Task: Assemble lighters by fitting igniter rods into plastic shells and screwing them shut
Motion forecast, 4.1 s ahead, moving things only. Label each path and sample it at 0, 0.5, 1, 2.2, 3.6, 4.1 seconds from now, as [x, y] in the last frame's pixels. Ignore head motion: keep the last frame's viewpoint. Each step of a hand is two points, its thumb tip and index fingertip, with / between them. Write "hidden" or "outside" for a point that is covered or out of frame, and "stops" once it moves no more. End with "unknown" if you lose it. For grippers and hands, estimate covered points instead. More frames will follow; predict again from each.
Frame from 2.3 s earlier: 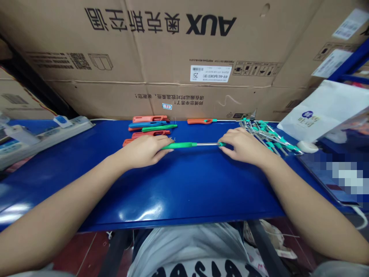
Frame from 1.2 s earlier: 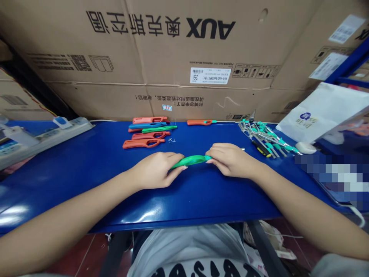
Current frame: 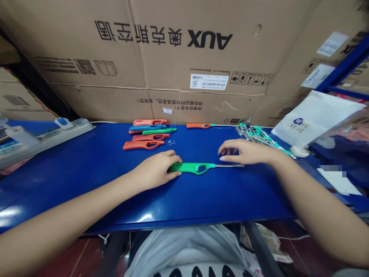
green lighter with metal rod: [194, 168] [199, 167] [201, 171] [204, 174] stops
black and yellow screwdriver: [258, 152] [260, 152] [200, 144] [205, 142] [209, 142] [210, 142]
left hand: [180, 172]/[182, 166] [185, 172]/[186, 165] [190, 178]/[190, 169] [194, 182]/[192, 166] [192, 174]/[191, 176] [193, 176]/[193, 177]
right hand: [223, 157]/[223, 156] [253, 152]/[260, 151] [200, 146]/[200, 146] [206, 131]/[203, 139] [212, 131]/[211, 139] [213, 132]/[212, 139]

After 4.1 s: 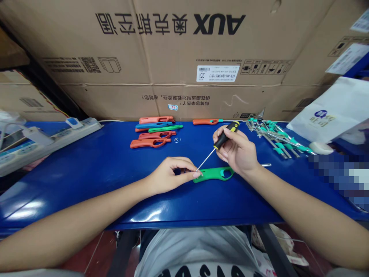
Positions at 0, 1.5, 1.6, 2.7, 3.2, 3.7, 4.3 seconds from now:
black and yellow screwdriver: [221, 140] [223, 147] [220, 147] [217, 152] [213, 150] [216, 147] [220, 150]
left hand: [202, 176]/[201, 177] [200, 186]/[205, 167] [198, 187]/[205, 168] [199, 186]/[207, 172] [199, 184]/[205, 174] [205, 184]/[207, 178] [208, 185]/[208, 176]
right hand: [223, 129]/[222, 136] [214, 141]/[216, 143] [208, 148]/[213, 147] [202, 157]/[205, 155] [203, 157]/[202, 130] [208, 155]/[203, 131] [209, 155]/[207, 137]

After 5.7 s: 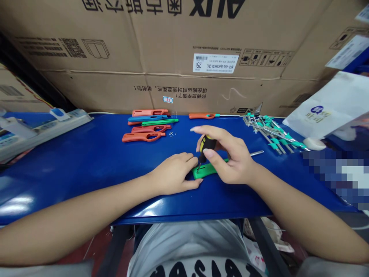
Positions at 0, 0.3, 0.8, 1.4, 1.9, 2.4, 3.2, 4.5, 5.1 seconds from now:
right hand: [206, 152]/[195, 132] [207, 150]/[195, 129] [204, 152]/[198, 129] [210, 154]/[196, 135] [204, 153]/[198, 135] [206, 153]/[195, 137] [208, 149]/[192, 133] [205, 155]/[192, 134] [200, 157]/[197, 143]

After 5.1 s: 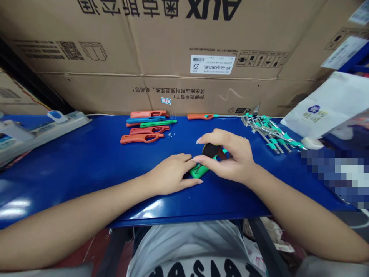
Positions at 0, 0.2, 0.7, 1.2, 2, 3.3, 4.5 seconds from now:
green lighter with metal rod: [204, 168] [204, 168] [204, 167] [205, 170] [204, 168] [206, 162] [203, 114]
black and yellow screwdriver: [209, 152] [201, 152] [202, 152] [208, 151] [201, 151] [241, 119] [232, 133]
left hand: [202, 182]/[197, 171] [202, 182]/[197, 171] [202, 181]/[196, 172] [200, 180]/[194, 175] [200, 179]/[196, 175] [197, 176]/[194, 163] [196, 115]/[196, 114]
right hand: [197, 158]/[193, 144] [204, 156]/[186, 141] [202, 155]/[190, 139] [194, 157]/[193, 145] [199, 157]/[187, 139] [234, 112]/[246, 113] [230, 138]/[231, 140]

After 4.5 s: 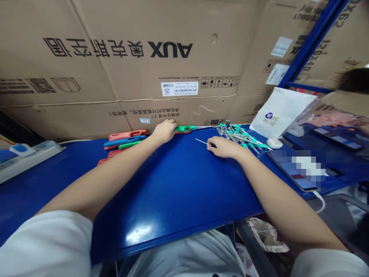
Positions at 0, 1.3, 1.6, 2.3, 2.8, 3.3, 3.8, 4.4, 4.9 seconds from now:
left hand: [176, 131]/[176, 130] [180, 134]/[177, 133] [183, 134]/[178, 133] [181, 137]/[178, 132] [181, 135]/[178, 131] [180, 132]/[177, 131] [183, 137]/[177, 134] [181, 135]/[175, 134] [181, 134]/[174, 133]

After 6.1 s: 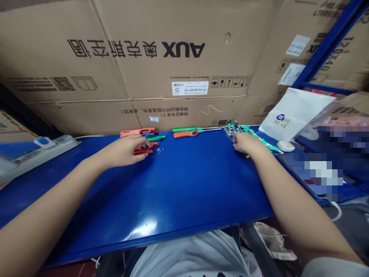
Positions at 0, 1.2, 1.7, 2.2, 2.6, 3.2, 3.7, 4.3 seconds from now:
black and yellow screwdriver: [243, 152] [233, 152] stops
red-orange lighter shell half: hidden [174, 172] [169, 168] [174, 174] [179, 168] [180, 169] [184, 170] [184, 170]
red-orange lighter shell half: hidden [173, 180] [184, 180] [178, 192] [182, 187] [182, 185] stops
right hand: [236, 147]/[233, 144] [187, 175]/[189, 175] [193, 170]/[199, 174] [192, 180]/[189, 176] [196, 176]/[195, 176] [197, 178]/[194, 176] [199, 155]/[200, 154] [249, 142]/[247, 139]

